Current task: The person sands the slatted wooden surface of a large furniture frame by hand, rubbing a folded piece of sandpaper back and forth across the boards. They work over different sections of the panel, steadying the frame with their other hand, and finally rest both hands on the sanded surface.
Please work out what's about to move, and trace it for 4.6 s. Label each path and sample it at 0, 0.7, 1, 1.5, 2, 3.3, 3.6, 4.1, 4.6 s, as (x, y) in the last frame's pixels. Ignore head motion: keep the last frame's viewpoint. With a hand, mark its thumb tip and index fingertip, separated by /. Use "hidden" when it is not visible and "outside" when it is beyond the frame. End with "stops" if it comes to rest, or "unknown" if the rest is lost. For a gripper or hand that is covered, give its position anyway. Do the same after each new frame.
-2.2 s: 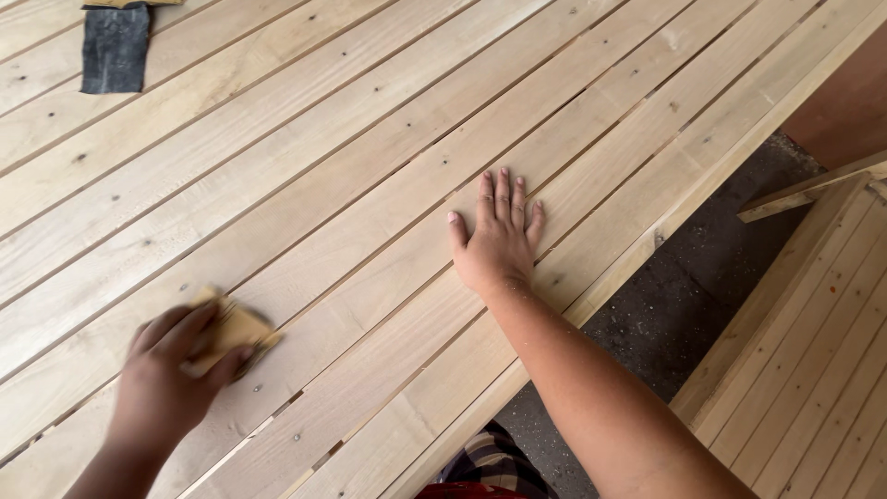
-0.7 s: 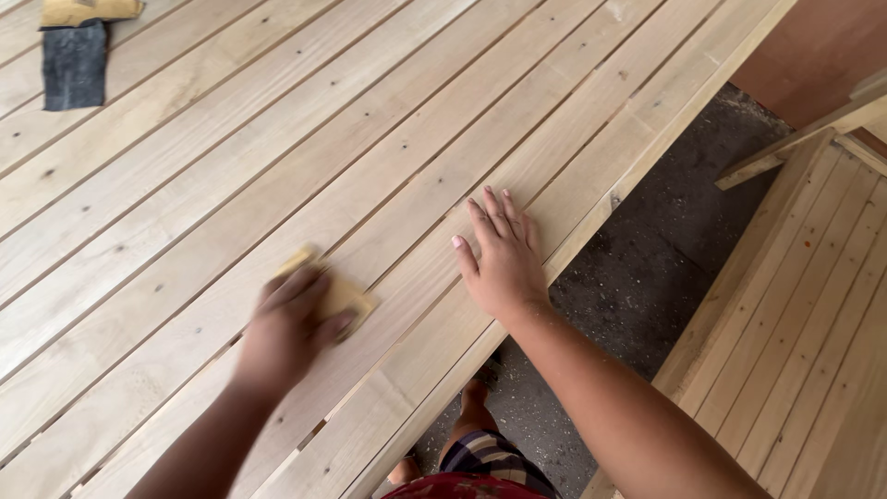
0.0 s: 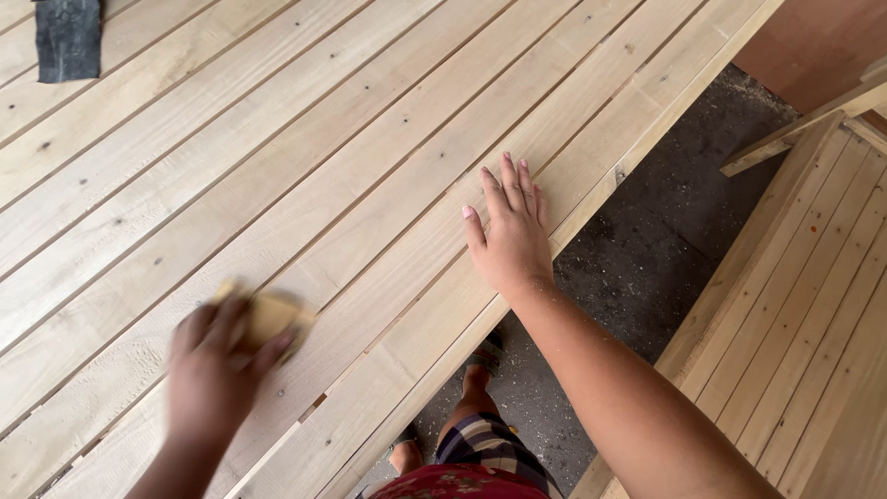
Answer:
folded yellow sandpaper: (266, 320) (441, 156) (411, 177) (203, 422) (458, 196) (307, 337) (333, 311) (425, 236) (294, 344)
left hand: (290, 342)/(246, 302) (455, 176)/(429, 135) (426, 198)/(401, 161) (233, 448)/(193, 405) (481, 223)/(458, 176) (336, 368)/(304, 316) (361, 341)/(324, 286) (448, 264)/(418, 211) (318, 380)/(295, 334)
right hand: (469, 208)/(488, 166) (476, 221)/(482, 175) (490, 220)/(501, 177) (483, 205)/(500, 170) (498, 201)/(502, 160) (493, 208)/(502, 168) (494, 206)/(503, 168) (497, 209)/(506, 170) (493, 203)/(501, 167)

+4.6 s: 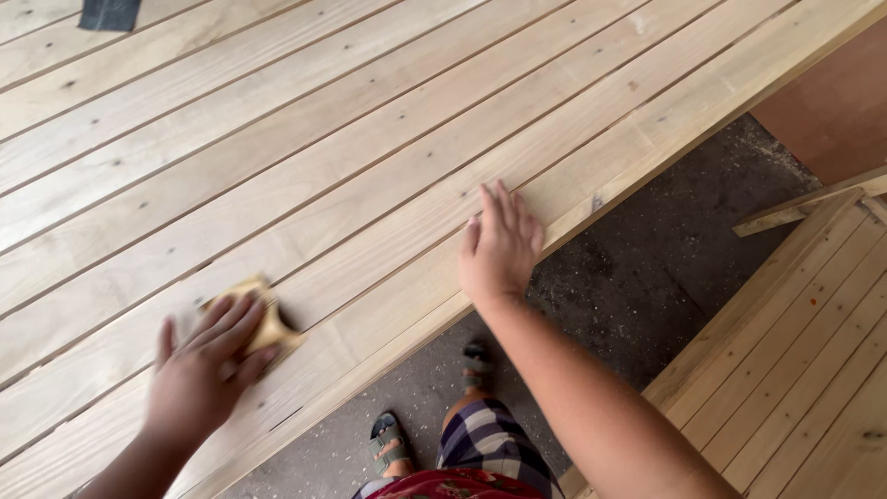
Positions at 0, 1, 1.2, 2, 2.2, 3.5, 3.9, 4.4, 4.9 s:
folded yellow sandpaper: (256, 316) (491, 167) (353, 252) (570, 132) (457, 228) (439, 199) (492, 169) (591, 107) (400, 204)
left hand: (273, 355)/(260, 306) (500, 200)/(491, 158) (372, 290)/(358, 234) (576, 166)/(579, 131) (463, 268)/(476, 229) (451, 235)/(442, 189) (496, 202)/(494, 161) (599, 136)/(599, 99) (414, 234)/(398, 190)
right hand: (476, 216)/(489, 183) (612, 131)/(626, 109) (613, 129)/(631, 106) (610, 136)/(630, 108) (610, 133)/(630, 107) (615, 124)/(629, 108) (614, 128)/(628, 110) (618, 129)/(627, 114) (610, 131)/(623, 113)

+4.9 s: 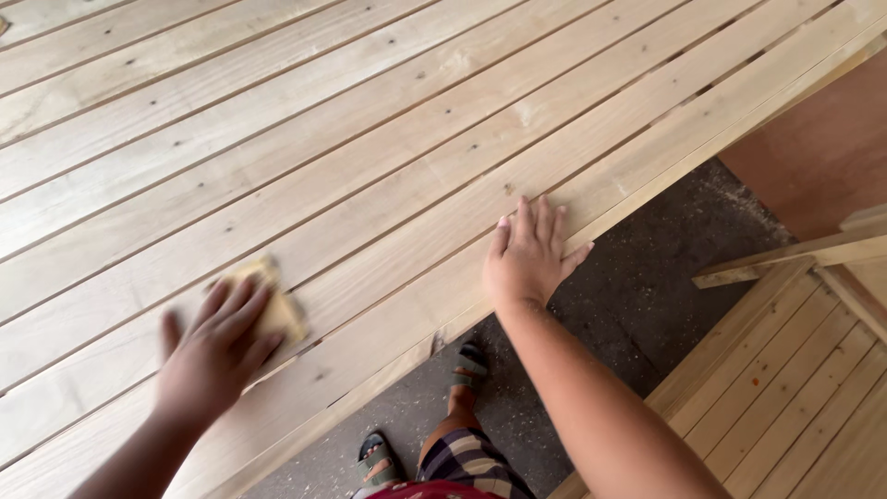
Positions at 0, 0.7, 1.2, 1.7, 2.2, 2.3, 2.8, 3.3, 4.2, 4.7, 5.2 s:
folded yellow sandpaper: (263, 304) (371, 174) (282, 206) (308, 144) (364, 115) (409, 90) (228, 190) (356, 124) (286, 148) (385, 99) (141, 226)
left hand: (277, 338)/(264, 287) (384, 210)/(374, 158) (304, 240)/(282, 186) (326, 178)/(312, 134) (381, 149)/(372, 98) (425, 125)/(415, 78) (256, 223)/(236, 172) (371, 161)/(356, 121) (306, 182)/(294, 137) (399, 125)/(394, 96) (183, 253)/(150, 206)
right hand: (508, 221)/(528, 197) (450, 168)/(467, 120) (443, 120)/(441, 81) (454, 123)/(451, 85) stops

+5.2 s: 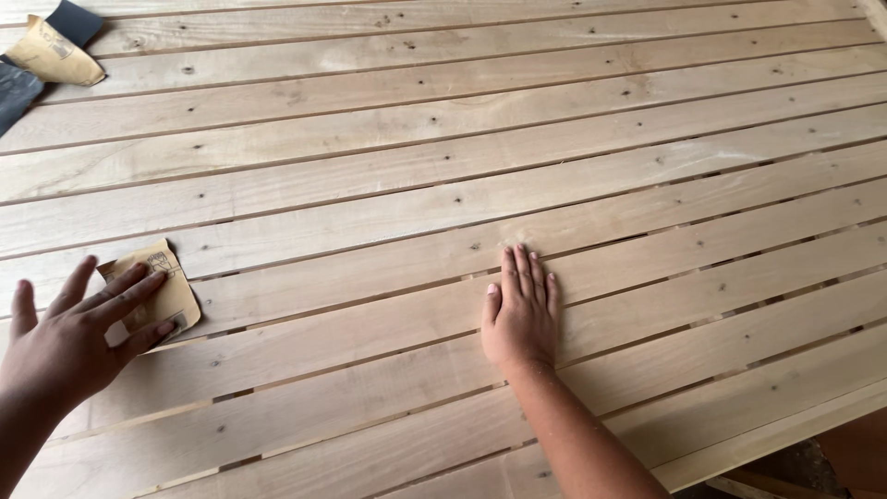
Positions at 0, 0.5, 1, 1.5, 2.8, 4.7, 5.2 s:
folded yellow sandpaper: (152, 288) (453, 197) (180, 250) (422, 220) (170, 383) (454, 171) (391, 203)
left hand: (181, 325)/(171, 268) (462, 229)/(459, 185) (221, 285)/(200, 230) (430, 255)/(427, 207) (197, 418)/(172, 353) (455, 203)/(461, 170) (409, 238)/(403, 193)
right hand: (494, 285)/(511, 245) (497, 289)/(512, 248) (493, 287)/(510, 245) (496, 287)/(512, 247) (510, 305)/(548, 266) (584, 203)/(606, 168) (605, 218)/(630, 186)

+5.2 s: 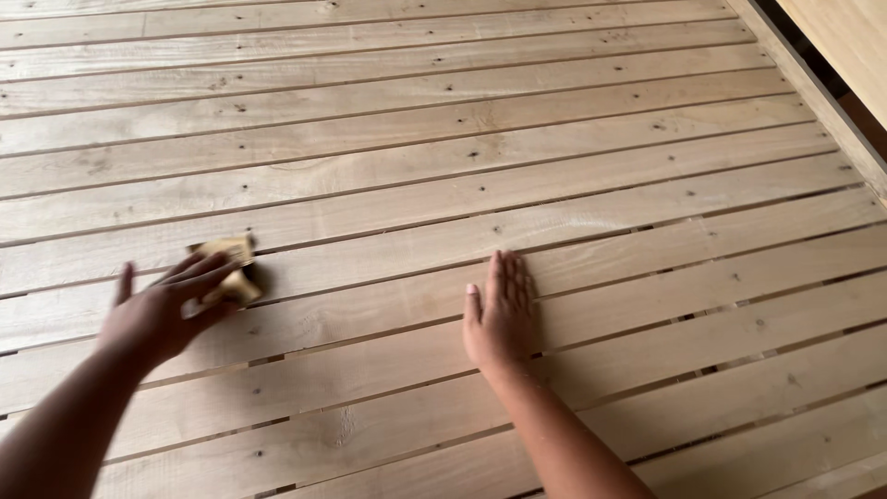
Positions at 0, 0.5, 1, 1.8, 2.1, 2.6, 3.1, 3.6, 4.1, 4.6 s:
folded yellow sandpaper: (227, 269) (440, 231) (252, 287) (451, 238) (411, 243) (389, 249) (468, 233) (492, 228) (597, 209) (477, 230)
left hand: (247, 307)/(247, 258) (439, 271)/(448, 228) (257, 293)/(267, 254) (454, 265)/(450, 221) (411, 276)/(408, 235) (394, 279)/(391, 235) (465, 262)/(455, 224) (488, 257)/(489, 210) (594, 238)/(591, 194) (471, 262)/(476, 220)
right hand: (473, 285)/(502, 250) (506, 291)/(538, 258) (510, 285)/(547, 255) (529, 295)/(560, 260) (538, 289)/(573, 252) (533, 290)/(570, 254) (538, 292)/(569, 257) (644, 266)/(686, 241) (643, 268)/(686, 242) (649, 266)/(691, 239)

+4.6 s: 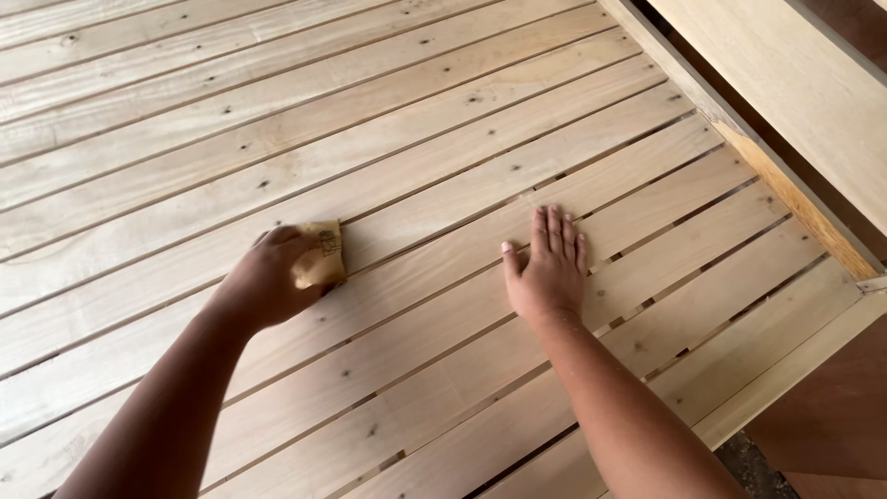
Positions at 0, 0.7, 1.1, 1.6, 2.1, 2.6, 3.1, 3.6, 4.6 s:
folded yellow sandpaper: (317, 254) (408, 213) (518, 164) (631, 111) (545, 145) (325, 246) (275, 276) (515, 165) (556, 142)
left hand: (318, 291)/(314, 243) (417, 244)/(401, 196) (529, 192)/(507, 149) (635, 137)/(613, 107) (554, 173)/(536, 131) (332, 274)/(327, 225) (289, 293)/(282, 244) (528, 187)/(507, 148) (568, 166)/(553, 130)
right hand: (508, 244)/(544, 205) (510, 244)/(541, 208) (598, 214)/(624, 182) (609, 207)/(638, 175) (611, 201)/(638, 172) (552, 221)/(587, 188) (558, 219)/(591, 183) (575, 226)/(605, 187) (628, 198)/(655, 168)

